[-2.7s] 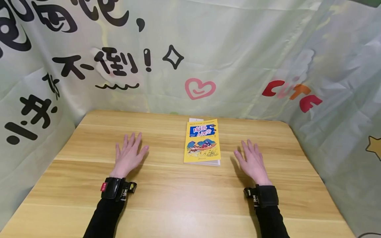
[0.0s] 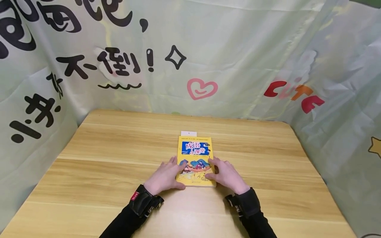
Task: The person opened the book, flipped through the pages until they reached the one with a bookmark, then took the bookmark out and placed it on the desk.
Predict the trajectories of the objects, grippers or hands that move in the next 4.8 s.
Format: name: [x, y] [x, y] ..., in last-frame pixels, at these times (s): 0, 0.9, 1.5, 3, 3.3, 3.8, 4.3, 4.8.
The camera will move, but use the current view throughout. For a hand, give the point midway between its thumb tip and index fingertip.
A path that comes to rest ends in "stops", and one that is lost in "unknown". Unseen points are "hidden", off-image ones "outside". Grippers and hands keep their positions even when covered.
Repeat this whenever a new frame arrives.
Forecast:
yellow paperback book: [196, 161] [196, 160] [194, 160] [180, 159] stops
right hand: [210, 168] [214, 151] [205, 151] [198, 174] [208, 174] [209, 175] [209, 173] [213, 170]

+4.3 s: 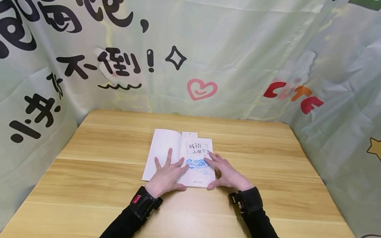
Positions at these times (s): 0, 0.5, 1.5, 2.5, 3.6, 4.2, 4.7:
left hand: [190, 178] [190, 179] [192, 179] [180, 156] [152, 166] [173, 165] [184, 171]
right hand: [209, 174] [213, 170] [209, 174] [182, 182] [175, 183] [182, 176] [200, 169]

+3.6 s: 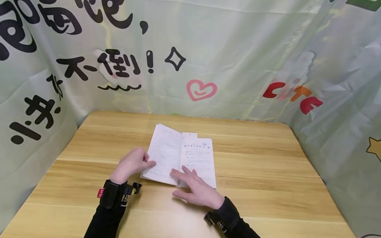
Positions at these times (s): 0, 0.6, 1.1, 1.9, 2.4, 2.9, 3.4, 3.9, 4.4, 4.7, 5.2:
left hand: [152, 167] [173, 166] [184, 172] [193, 182] [193, 181] [193, 182] [192, 181] [191, 180] [192, 180] [186, 162] [174, 148]
right hand: [175, 184] [182, 176] [200, 169] [210, 168] [207, 177] [208, 174] [210, 168] [212, 162] [209, 161] [199, 161] [179, 178]

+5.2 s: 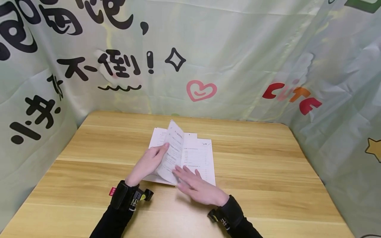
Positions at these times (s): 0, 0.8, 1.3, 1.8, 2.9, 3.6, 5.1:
left hand: [174, 149] [162, 153] [185, 170] [192, 180] [192, 181] unknown
right hand: [179, 179] [180, 179] [196, 176] [210, 177] [210, 173] [212, 163] [211, 170]

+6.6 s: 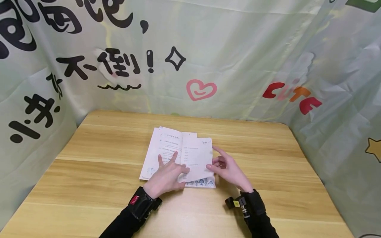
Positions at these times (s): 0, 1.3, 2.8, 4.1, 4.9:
left hand: [190, 180] [165, 155] [192, 181] [184, 152] [183, 166]
right hand: [213, 157] [195, 176] [209, 172] [197, 162] [197, 164]

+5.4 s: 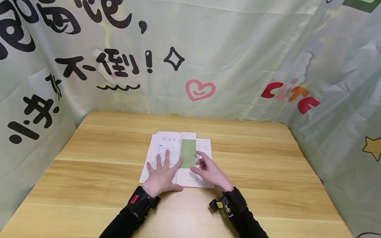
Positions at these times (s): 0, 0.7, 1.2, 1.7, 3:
green and white bookmark: [188, 155] [188, 155] [191, 154] [205, 150] [223, 151]
right hand: [196, 161] [195, 160] [201, 159] [215, 156] [234, 157]

